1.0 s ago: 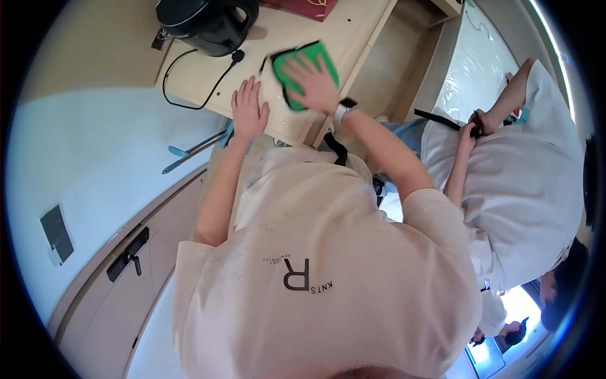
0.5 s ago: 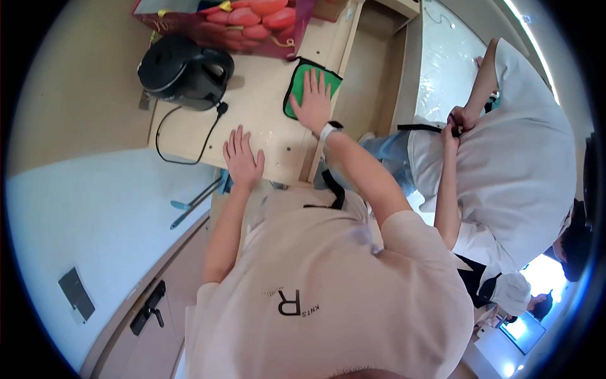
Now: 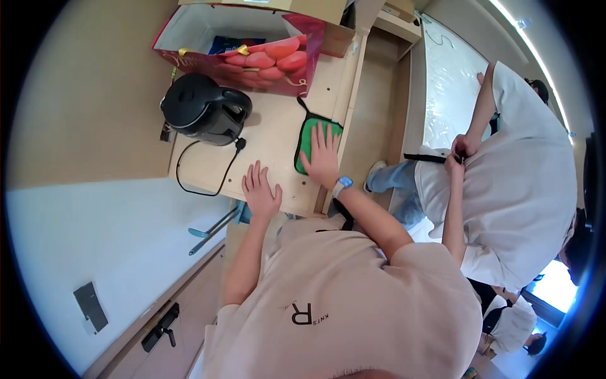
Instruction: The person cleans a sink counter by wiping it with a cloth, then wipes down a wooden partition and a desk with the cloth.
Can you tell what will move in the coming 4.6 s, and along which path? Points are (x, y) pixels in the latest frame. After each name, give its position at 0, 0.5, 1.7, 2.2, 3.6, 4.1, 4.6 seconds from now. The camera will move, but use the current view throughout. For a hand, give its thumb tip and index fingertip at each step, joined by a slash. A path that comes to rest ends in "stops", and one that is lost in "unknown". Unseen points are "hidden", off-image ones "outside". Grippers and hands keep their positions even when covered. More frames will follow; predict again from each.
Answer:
green cloth with black trim: (318, 143) (330, 105) (328, 97) (326, 105) (312, 177) (339, 158) (361, 56)
left hand: (277, 185)/(265, 166) (278, 183)/(267, 166) (277, 184)/(266, 167) (277, 184)/(266, 166) (286, 168)/(279, 151) (291, 167)/(286, 151) (289, 163)/(285, 147)
right hand: (302, 147)/(316, 122) (313, 112)/(326, 90) (312, 101)/(327, 80) (310, 107)/(326, 87) (313, 185)/(310, 173) (333, 164)/(337, 143) (353, 60)/(359, 44)

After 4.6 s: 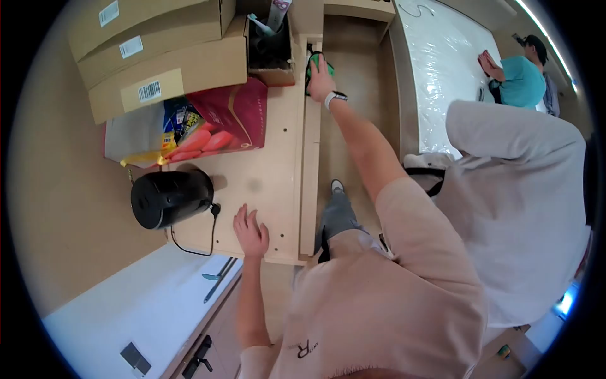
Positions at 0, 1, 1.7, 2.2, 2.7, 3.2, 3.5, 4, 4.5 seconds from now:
green cloth with black trim: (318, 71) (308, 234) (313, 103) (315, 70) (328, 229) (392, 324) (409, 345) (445, 349) (484, 336)
left hand: (262, 222)/(254, 208) (263, 226)/(254, 212) (263, 225)/(253, 210) (262, 225)/(253, 210) (263, 228)/(256, 215) (269, 229)/(260, 215) (327, 274)/(324, 272) (403, 302)/(399, 296) (471, 299)/(467, 297)
right hand: (310, 79)/(312, 57) (307, 240)/(307, 220) (311, 112)/(315, 85) (310, 80)/(320, 57) (333, 226)/(339, 212) (401, 329)/(398, 320) (412, 348)/(414, 341) (447, 353)/(451, 347) (484, 339)/(487, 334)

